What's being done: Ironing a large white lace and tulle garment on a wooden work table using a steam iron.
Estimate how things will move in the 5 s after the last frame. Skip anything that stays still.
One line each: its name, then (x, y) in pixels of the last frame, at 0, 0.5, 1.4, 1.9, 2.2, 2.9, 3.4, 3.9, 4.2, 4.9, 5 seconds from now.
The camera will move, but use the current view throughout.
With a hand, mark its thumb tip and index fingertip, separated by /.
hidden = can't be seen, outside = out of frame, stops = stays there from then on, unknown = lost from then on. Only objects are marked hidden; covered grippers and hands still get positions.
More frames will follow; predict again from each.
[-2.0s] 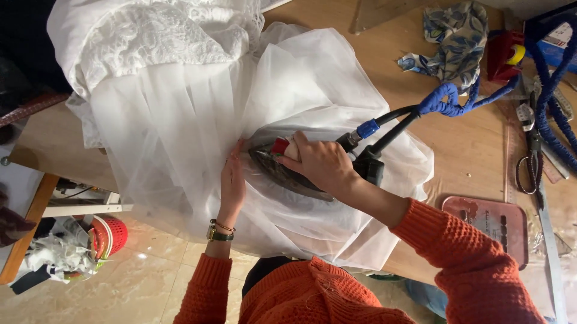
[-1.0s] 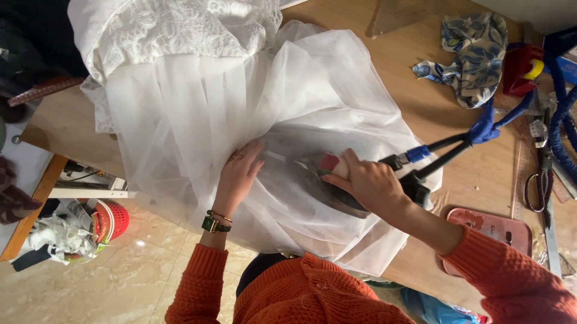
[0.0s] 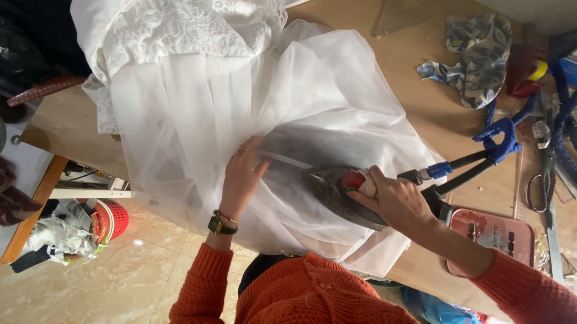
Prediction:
black steam iron with red handle: (371, 198) (336, 175) (487, 266) (521, 270) stops
white lace and tulle dress: (251, 117) (251, 117) (251, 117) (251, 117) (251, 117) (260, 137) (261, 132) (247, 135) (249, 137) (261, 127) (259, 128)
left hand: (270, 161)/(261, 140) (279, 187)/(278, 181) (340, 221)/(335, 190) (345, 236)/(349, 210) (331, 241)/(334, 221) (350, 252)/(350, 252) (241, 85)/(239, 56) (179, 179)/(171, 166) (250, 157)/(251, 142) (286, 216)/(294, 199) (282, 208)/(287, 205)
right hand: (352, 197)/(372, 181) (312, 167)/(332, 150) (481, 248)/(491, 231) (512, 231)/(527, 220) (395, 162)/(402, 147) (424, 169)/(434, 169) (371, 149)/(377, 133) (384, 156)/(389, 138) (337, 224)/(354, 202) (379, 247)/(374, 245) (377, 244)/(373, 244)

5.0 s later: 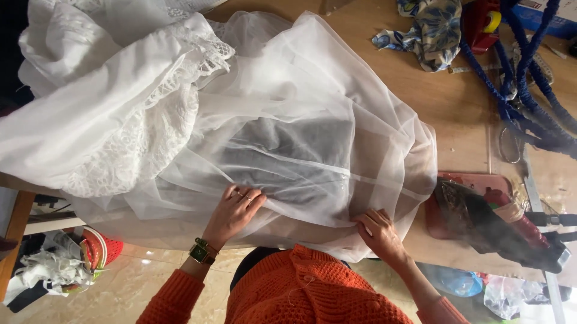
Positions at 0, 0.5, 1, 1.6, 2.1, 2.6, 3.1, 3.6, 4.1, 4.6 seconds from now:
left hand: (258, 202)/(262, 199) (297, 200)/(294, 176) (229, 147)/(217, 127) (279, 183)/(277, 170) (281, 190)/(271, 167) (262, 166)/(253, 137) (281, 173)/(275, 147) (293, 178)/(289, 154) (325, 200)/(328, 179) (328, 217)/(330, 199)
right hand: (358, 222)/(354, 222) (341, 175)/(337, 161) (328, 163)/(330, 138) (296, 138)/(282, 132) (303, 131)/(299, 116) (341, 194)/(347, 167) (345, 197)/(349, 170) (392, 203)/(402, 180) (331, 220)/(331, 196) (484, 213)/(501, 188)

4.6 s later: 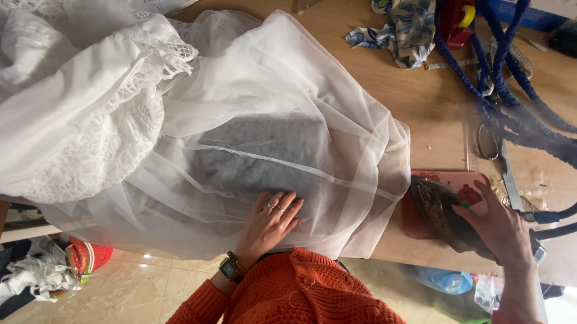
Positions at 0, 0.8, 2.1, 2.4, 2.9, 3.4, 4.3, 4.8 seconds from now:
black steam iron with red handle: (469, 219) (316, 157) (261, 139) (304, 141) (256, 144) (271, 151) (252, 149) (268, 155)
left hand: (300, 218)/(301, 199) (303, 232)/(303, 214) (244, 184)/(234, 165) (263, 208)/(249, 183) (266, 215)/(250, 191) (296, 237)/(290, 226) (187, 159)/(181, 144) (245, 200)/(238, 186)
right hand: (456, 210)/(473, 185) (292, 146)/(305, 134) (225, 125)/(243, 106) (271, 128)/(289, 114) (219, 136)/(234, 113) (236, 144)/(257, 126) (212, 144)/(233, 124) (231, 147)/(250, 130)

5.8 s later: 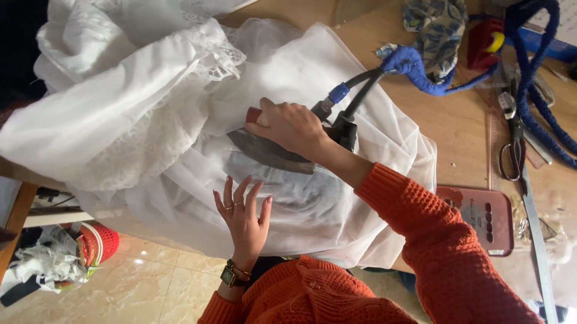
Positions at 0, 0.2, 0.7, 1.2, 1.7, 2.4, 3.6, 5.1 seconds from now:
black steam iron with red handle: (288, 144) (303, 152) (358, 176) (337, 149) (348, 171) (287, 150) (314, 156) (483, 231)
left hand: (271, 196)/(260, 182) (276, 195)/(266, 182) (319, 227)/(321, 208) (330, 238)/(337, 224) (330, 241)/(337, 229) (330, 242)/(334, 237) (230, 160)/(220, 141) (339, 225)/(337, 194)
right hand: (248, 129)/(269, 115) (268, 140)/(284, 121) (333, 167)/(352, 154) (306, 128)/(325, 118) (316, 156)/(338, 145) (242, 143)/(269, 126) (277, 151)/(296, 132) (444, 209)/(468, 193)

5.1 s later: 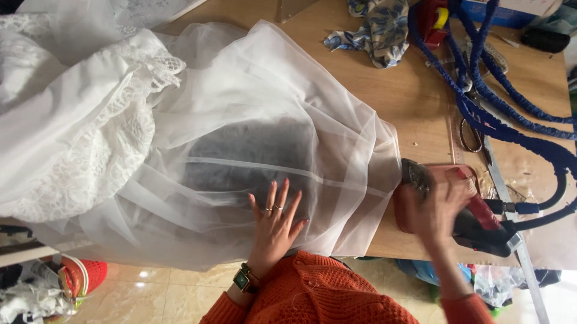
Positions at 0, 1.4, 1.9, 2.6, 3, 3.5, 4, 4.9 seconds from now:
white lace and tulle dress: (173, 131) (160, 132) (151, 134) (180, 146) (194, 149) (193, 147) (189, 151) (191, 152)
left hand: (309, 220)/(301, 190) (174, 177)/(183, 170) (286, 243)/(295, 224) (151, 145)/(152, 119) (185, 167)/(188, 135) (221, 182)/(214, 163) (220, 186)/(216, 170) (235, 193)/(231, 165)
right hand: (408, 189)/(429, 170) (215, 260)/(208, 243) (291, 183)/(292, 161) (303, 180)/(308, 179) (322, 200)/(323, 193) (250, 127)/(250, 113) (309, 161)/(319, 149) (264, 170)/(255, 158)

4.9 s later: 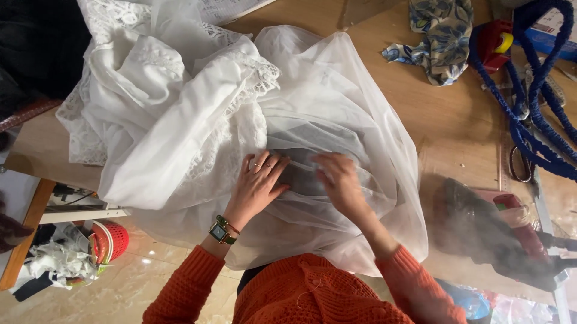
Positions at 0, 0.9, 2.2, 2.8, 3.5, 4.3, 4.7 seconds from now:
black steam iron with red handle: (500, 229) (500, 229) (500, 229) (501, 233) (370, 198) (324, 177) (326, 178)
left hand: (286, 188)/(288, 161) (282, 182)/(279, 158) (314, 186)/(311, 164) (319, 205)/(315, 180) (298, 186)/(295, 163) (254, 170)/(253, 156) (239, 178)/(237, 166)
right hand: (320, 170)/(314, 157) (361, 195)/(362, 172) (369, 213)/(376, 189) (504, 218)/(512, 201) (353, 187)/(371, 174) (300, 169)/(324, 156) (301, 169)/(325, 156)

